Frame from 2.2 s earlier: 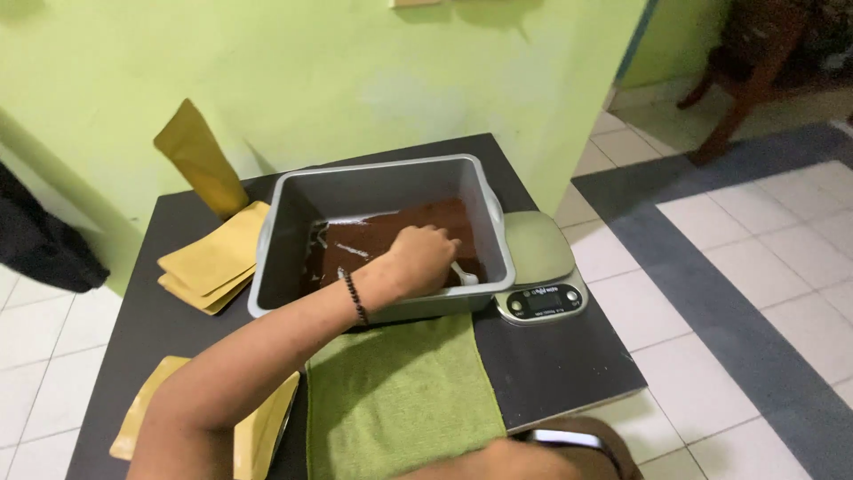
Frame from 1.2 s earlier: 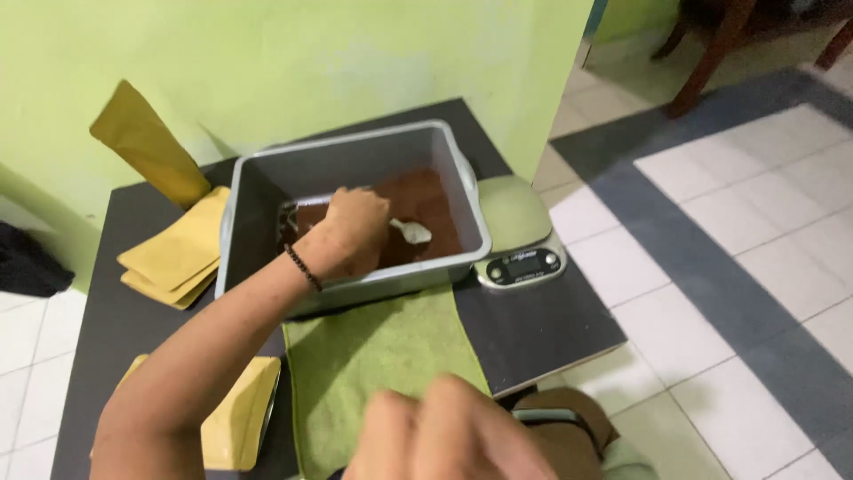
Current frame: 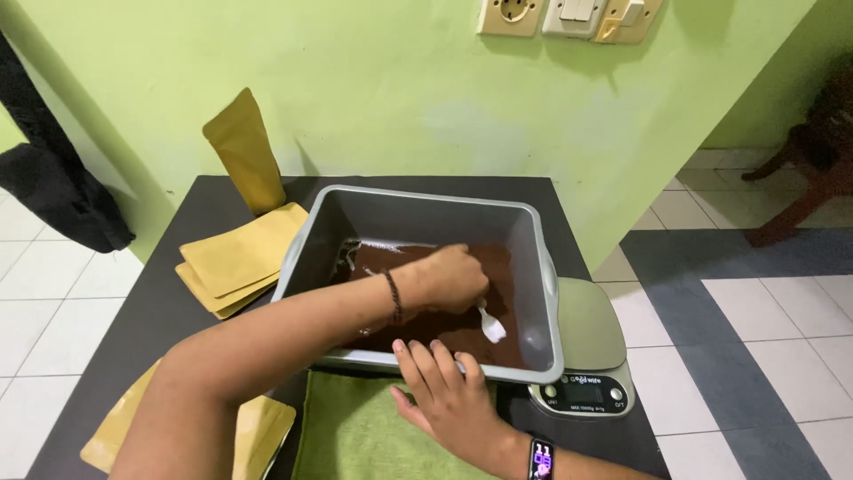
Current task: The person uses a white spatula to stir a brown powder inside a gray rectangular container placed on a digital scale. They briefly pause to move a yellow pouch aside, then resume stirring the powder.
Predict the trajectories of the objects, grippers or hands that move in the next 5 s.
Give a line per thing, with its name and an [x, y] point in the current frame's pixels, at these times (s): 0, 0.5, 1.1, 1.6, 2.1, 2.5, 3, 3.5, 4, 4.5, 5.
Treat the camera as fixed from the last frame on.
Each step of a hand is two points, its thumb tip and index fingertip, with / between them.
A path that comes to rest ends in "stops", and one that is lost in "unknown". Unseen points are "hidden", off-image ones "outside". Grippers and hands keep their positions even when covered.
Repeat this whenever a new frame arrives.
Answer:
white plastic spoon: [489, 323] [487, 312] [486, 279] [488, 277] [488, 268] [487, 261] [486, 255] [487, 256] [491, 267] [497, 289] [491, 275]
left hand: [481, 300]/[465, 294] [479, 293]/[465, 289] [473, 268]/[461, 268] [486, 264]/[472, 263] [476, 258]/[467, 261] [464, 250]/[460, 259] [469, 247]/[469, 257] [471, 248]/[472, 255] [475, 255]/[472, 258] [486, 269]/[481, 276] [480, 259]/[473, 267]
right hand: [391, 390]/[400, 344] [396, 389]/[395, 351] [402, 380]/[396, 346] [390, 373]/[391, 337] [391, 378]/[390, 341] [390, 377]/[390, 342] [391, 376]/[390, 342] [389, 378]/[389, 344] [390, 377]/[390, 343] stops

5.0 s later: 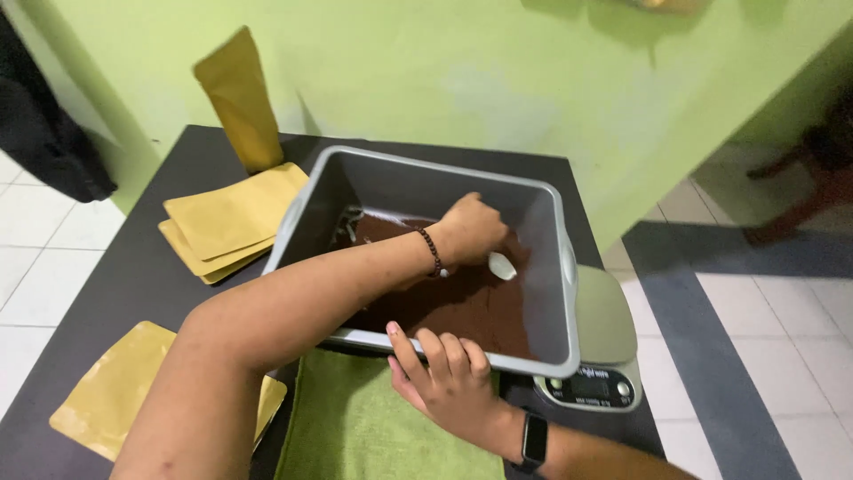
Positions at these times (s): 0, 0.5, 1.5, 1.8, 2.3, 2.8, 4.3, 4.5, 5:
white plastic spoon: [500, 264] [497, 257] [505, 303] [504, 312] [499, 294] [496, 273] [461, 321] [506, 331] [502, 289]
left hand: [490, 246]/[482, 254] [482, 237]/[477, 243] [511, 289]/[487, 280] [512, 294]/[489, 283] [504, 272]/[485, 266] [492, 251]/[480, 250] [452, 293]/[453, 284] [508, 316]/[508, 320] [509, 266]/[493, 258]

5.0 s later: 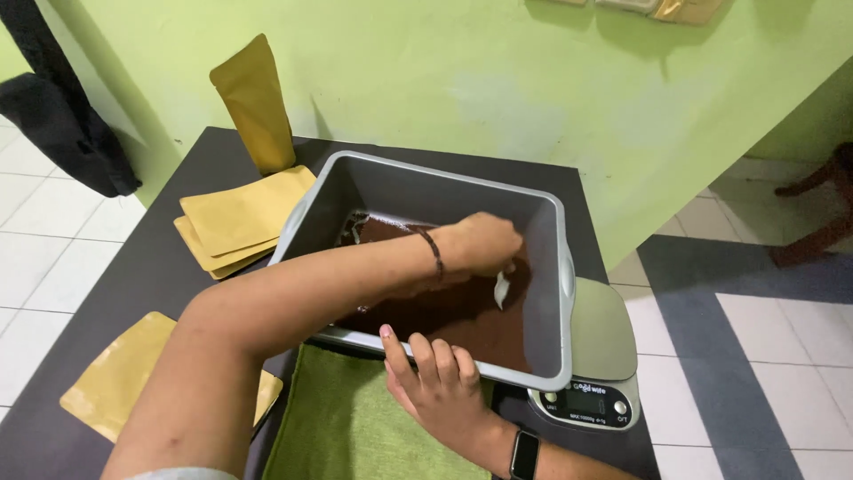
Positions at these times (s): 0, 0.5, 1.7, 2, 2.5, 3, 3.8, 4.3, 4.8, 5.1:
white plastic spoon: [501, 287] [500, 263] [508, 225] [501, 262] [498, 286] [496, 275] [493, 292] [506, 281] [497, 266] [499, 247]
left hand: [508, 264]/[493, 256] [501, 252]/[488, 249] [491, 220]/[483, 227] [501, 241]/[496, 245] [503, 268]/[488, 269] [497, 253]/[485, 255] [508, 272]/[496, 264] [509, 257]/[498, 260] [495, 244]/[481, 246] [496, 234]/[486, 242]

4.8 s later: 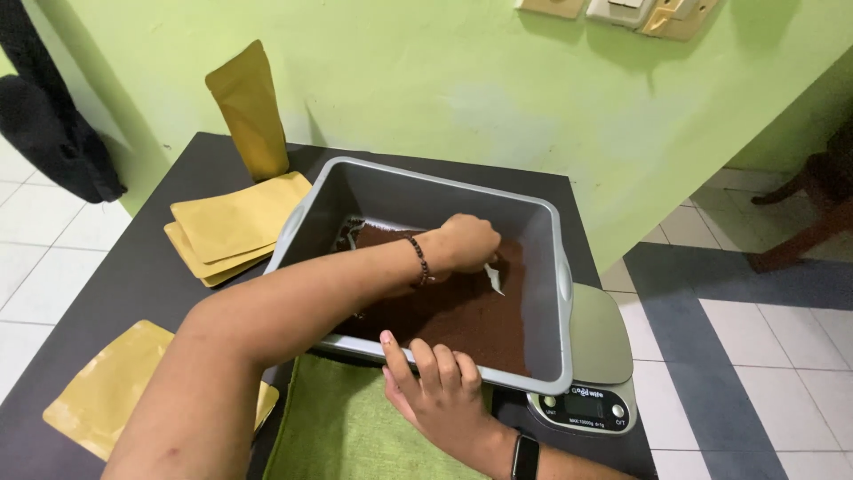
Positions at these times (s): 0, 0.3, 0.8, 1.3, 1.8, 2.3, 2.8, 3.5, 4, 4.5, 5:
white plastic spoon: [493, 276] [495, 258] [499, 241] [496, 284] [498, 293] [498, 257] [504, 254] [495, 279] [494, 309] [501, 334] [498, 320]
left hand: [491, 255]/[477, 256] [492, 245]/[482, 252] [482, 232]/[475, 243] [508, 284]/[488, 273] [504, 279]/[490, 273] [488, 248]/[480, 251] [492, 236]/[485, 246] [498, 256]/[481, 256] [509, 302]/[488, 287] [512, 312]/[493, 306] [511, 306]/[488, 287]

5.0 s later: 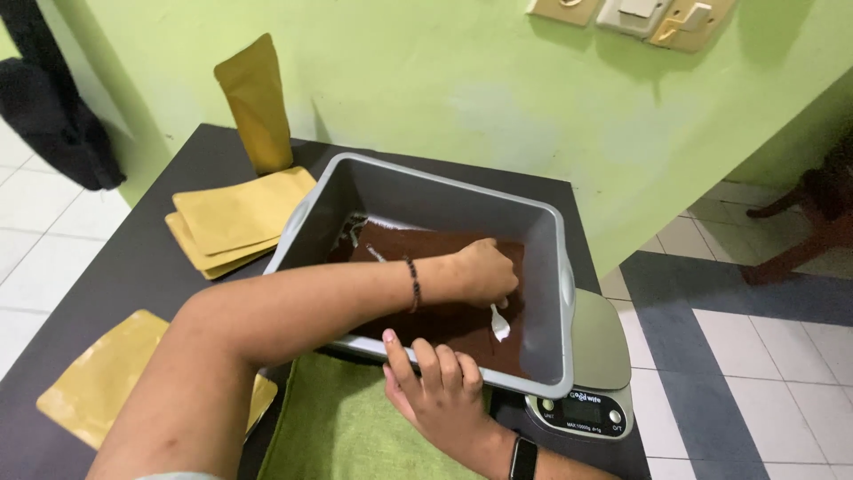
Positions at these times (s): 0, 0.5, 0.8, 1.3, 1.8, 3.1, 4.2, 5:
white plastic spoon: [498, 321] [499, 298] [498, 277] [499, 274] [502, 258] [497, 292] [498, 288] [508, 253]
left hand: [512, 307]/[490, 288] [510, 278]/[491, 267] [505, 260]/[505, 267] [494, 250]/[485, 254] [493, 243]/[484, 250] [518, 295]/[496, 278] [494, 266]/[481, 262] [485, 241]/[479, 249]

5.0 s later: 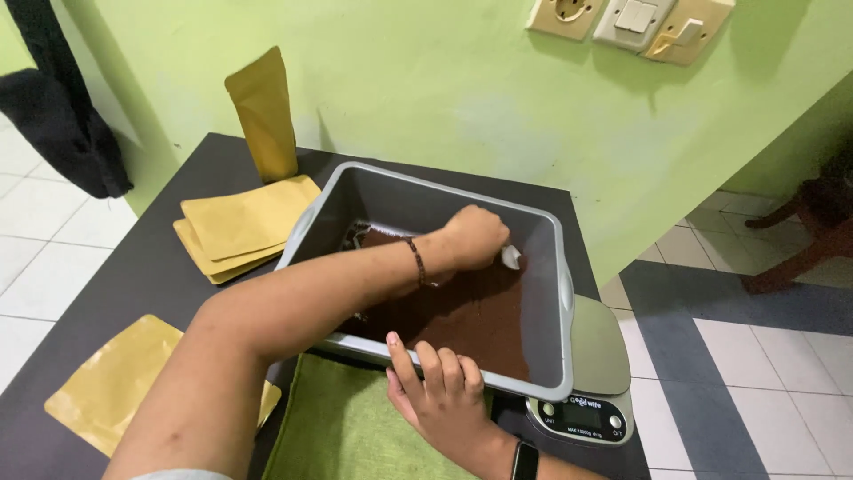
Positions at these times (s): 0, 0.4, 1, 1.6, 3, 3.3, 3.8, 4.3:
white plastic spoon: [509, 255] [502, 259] [505, 316] [496, 293] [489, 251] [475, 255] [506, 297] [506, 277]
left hand: [486, 243]/[480, 251] [492, 244]/[478, 252] [510, 295]/[488, 288] [493, 272]/[480, 267] [474, 240]/[474, 243] [474, 253]/[458, 243] [498, 274]/[486, 278] [491, 261]/[482, 258]

